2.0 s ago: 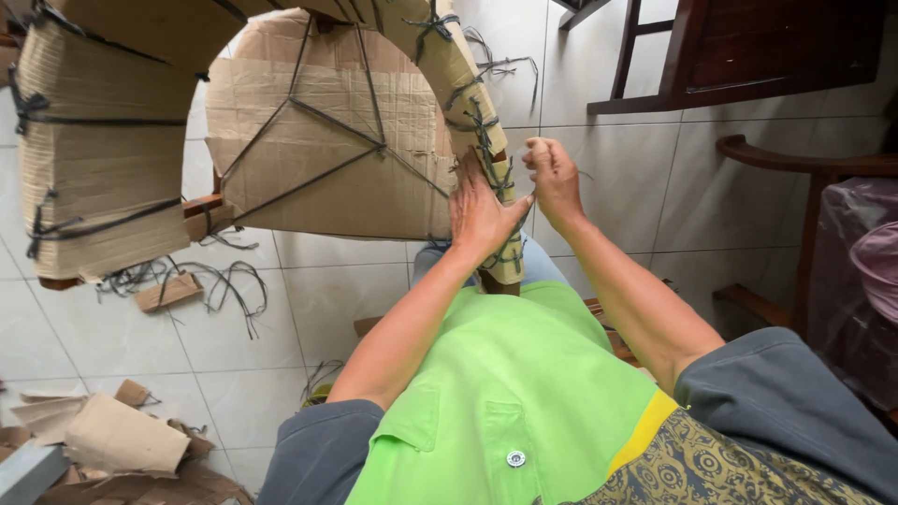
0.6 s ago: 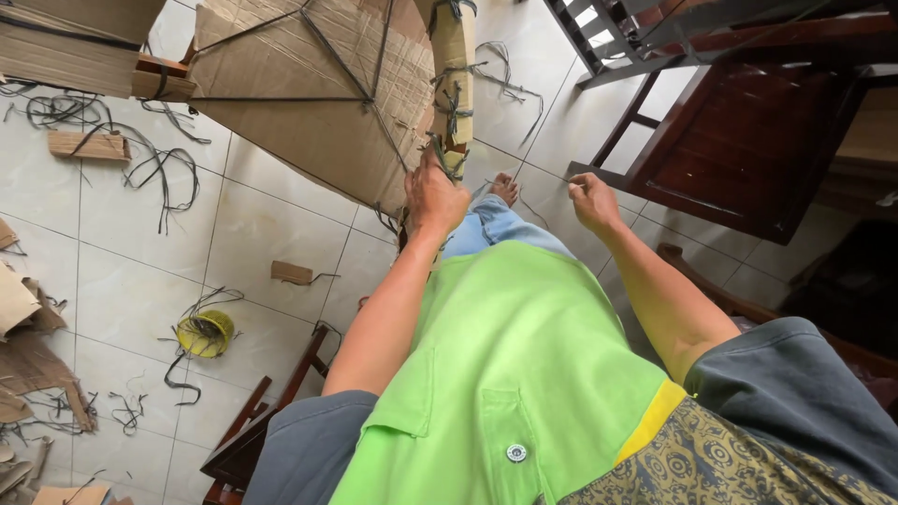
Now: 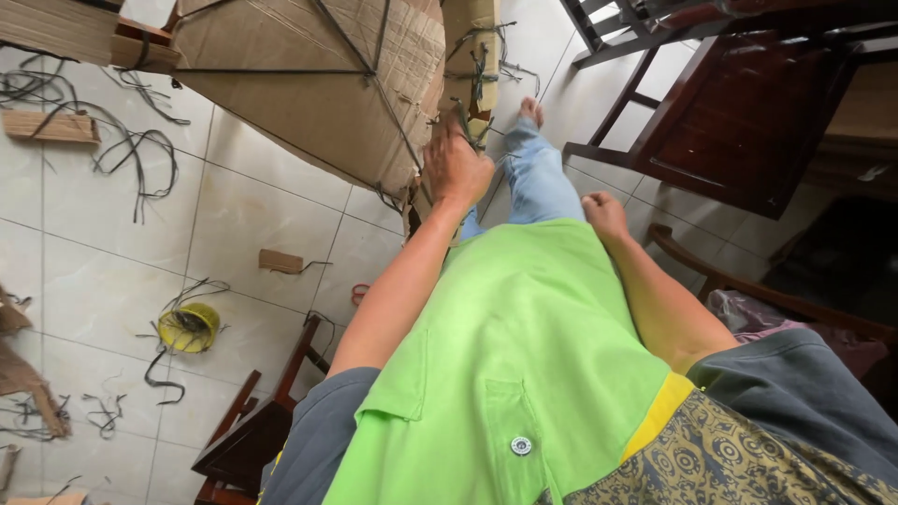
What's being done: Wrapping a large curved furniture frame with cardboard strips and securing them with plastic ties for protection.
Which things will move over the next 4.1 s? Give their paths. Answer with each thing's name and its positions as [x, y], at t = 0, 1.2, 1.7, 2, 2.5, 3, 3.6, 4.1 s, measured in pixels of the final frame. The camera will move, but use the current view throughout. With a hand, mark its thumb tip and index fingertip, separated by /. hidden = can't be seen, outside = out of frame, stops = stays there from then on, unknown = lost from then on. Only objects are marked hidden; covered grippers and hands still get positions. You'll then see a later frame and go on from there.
grey plastic tie string: [516, 70] [516, 70] [516, 70] [516, 70] [516, 70] [516, 70] [512, 26] [544, 68]
left hand: [475, 159]/[457, 107] [472, 159]/[458, 102] [471, 166]/[441, 135] [453, 182]/[433, 174] [444, 162]/[444, 162] [442, 157]/[443, 161] [447, 156]/[441, 153] [473, 196]/[447, 141]
right hand: [582, 199]/[584, 197] [553, 159]/[552, 160] [541, 125]/[539, 129] [542, 131]/[541, 137] [527, 130]/[524, 133] [504, 114]/[501, 102] [506, 114]/[505, 111] [541, 162]/[527, 152]

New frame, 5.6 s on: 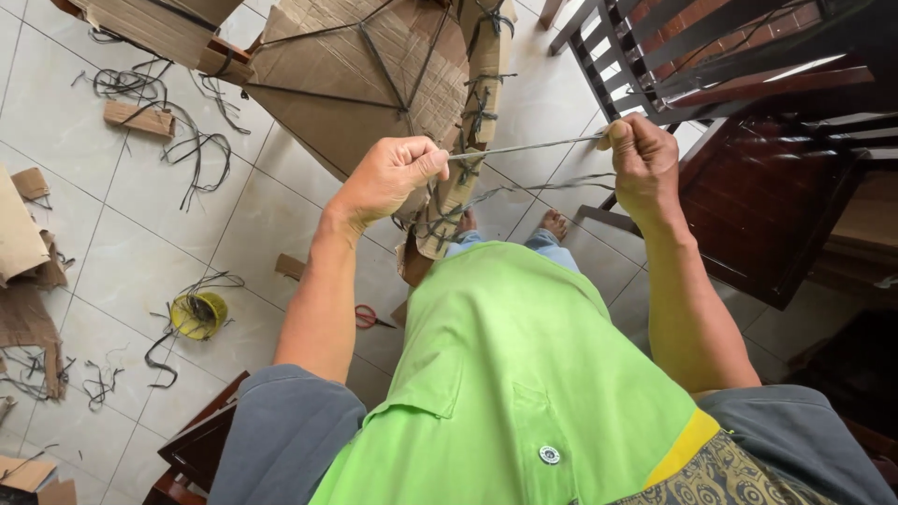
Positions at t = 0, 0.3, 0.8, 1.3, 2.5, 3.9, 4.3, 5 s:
grey plastic tie string: [526, 146] [544, 141] [502, 123] [472, 146] [459, 194] [442, 134] [480, 92] [470, 87]
left hand: [445, 150]/[443, 175] [417, 134]/[417, 154] [279, 84]/[298, 101] [197, 136]/[210, 137] [408, 137]/[434, 161] [435, 126]/[444, 140] [484, 94]/[487, 126] [422, 74]/[440, 79]
right hand: [617, 115]/[599, 142] [688, 125]/[665, 153] [702, 145]/[691, 173] [761, 151]/[733, 172] [550, 213]/[539, 224] [557, 110]/[559, 116] [555, 115]/[560, 122] [556, 110]/[558, 123]

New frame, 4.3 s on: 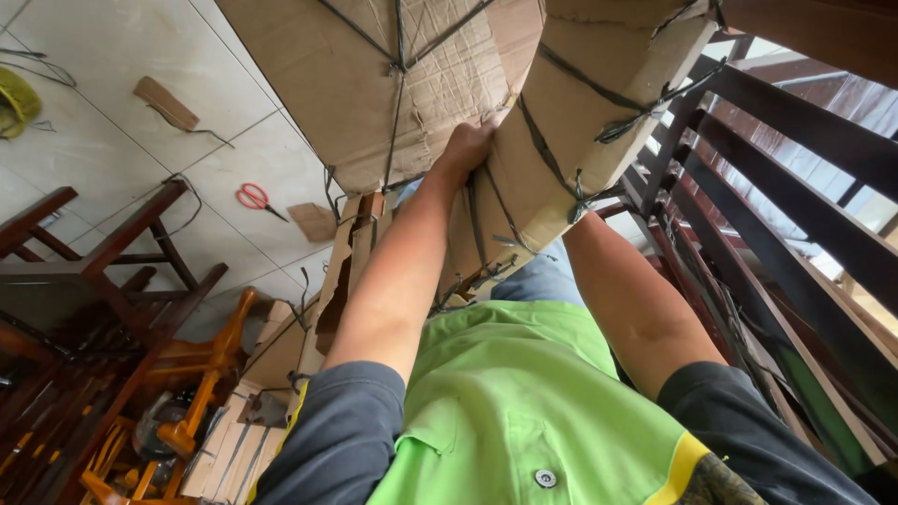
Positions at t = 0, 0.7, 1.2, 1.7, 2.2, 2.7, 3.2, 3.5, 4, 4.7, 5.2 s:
grey plastic tie string: [497, 118] [487, 170] [526, 231] [549, 254] [583, 225] [538, 253] [562, 264] [538, 268] [565, 274] [531, 258] [527, 260]
left hand: [500, 120]/[483, 142] [437, 126]/[458, 132] [502, 204]/[509, 192] [548, 225]/[557, 218] [583, 256]/[582, 215] [541, 256]/[553, 238] [550, 264]/[541, 270] [552, 276]/[544, 286] [547, 258]/[553, 261] [526, 259]/[506, 275] [537, 270]/[527, 259]
right hand: [556, 180]/[556, 185] [559, 211]/[552, 218] [573, 243]/[574, 249] [573, 252]/[573, 252] [550, 256]/[542, 251] [549, 267]/[534, 275] [585, 285]/[575, 289] [550, 274]/[543, 258] [603, 308]/[636, 262] [541, 252]/[538, 241] [550, 255]/[541, 264]

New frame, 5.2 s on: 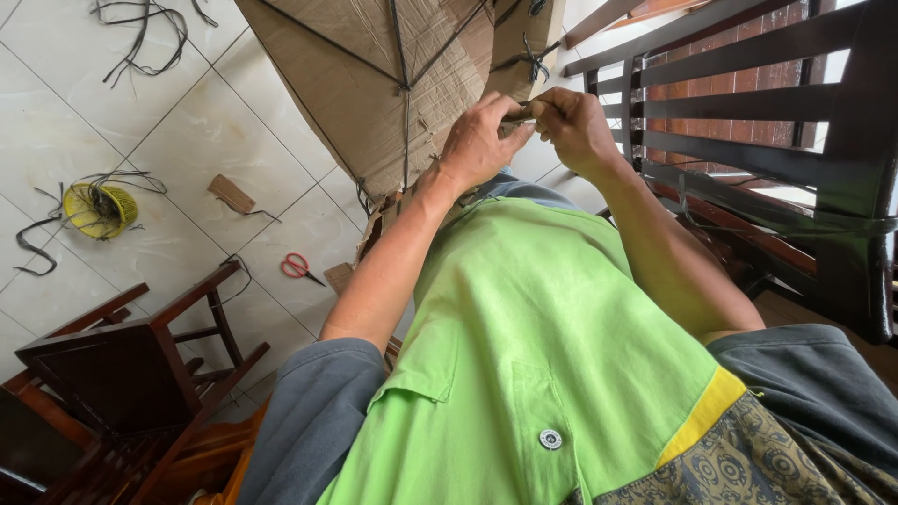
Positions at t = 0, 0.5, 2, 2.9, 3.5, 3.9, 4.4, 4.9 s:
grey plastic tie string: [519, 118] [501, 103] [511, 92] [526, 90] [518, 86] [521, 81] [506, 85] [507, 96]
left hand: [528, 122]/[520, 121] [467, 90]/[457, 105] [519, 90]/[520, 94] [524, 97]/[520, 101] [514, 95]/[518, 105] [517, 97]/[522, 98] [505, 105]/[518, 101] [499, 106]/[498, 82]
right hand: [534, 105]/[530, 119] [573, 107]/[555, 124] [554, 105]/[530, 102] [525, 101]/[529, 111] [528, 107]/[518, 99] [527, 104]/[527, 94] [523, 108]/[512, 92] [519, 106]/[507, 105]

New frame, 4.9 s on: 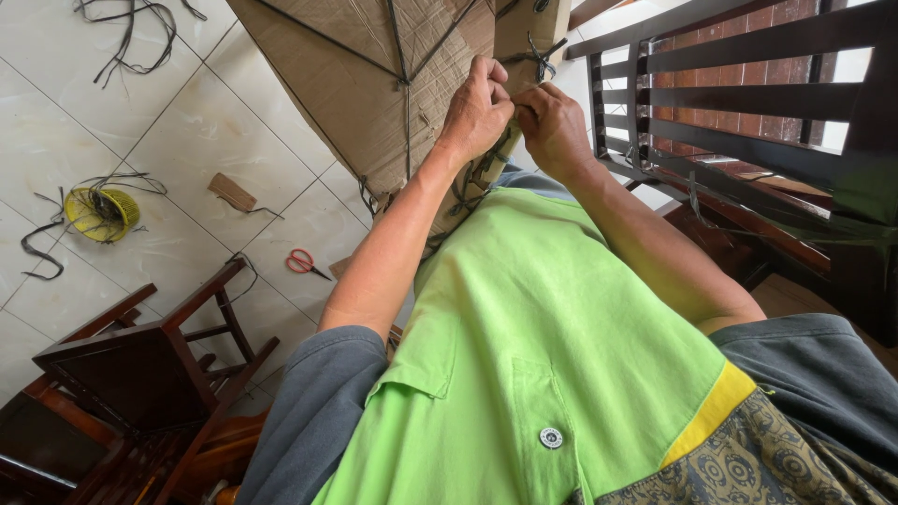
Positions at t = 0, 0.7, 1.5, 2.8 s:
grey plastic tie string: [511, 95] [515, 109] [516, 108] [494, 113]
left hand: [502, 106]/[500, 81] [505, 113]/[513, 99] [508, 109]/[508, 115] [422, 228]/[414, 214]
right hand: [523, 105]/[510, 104] [525, 110]/[522, 121] [521, 105]/[526, 117] [570, 213]/[574, 210]

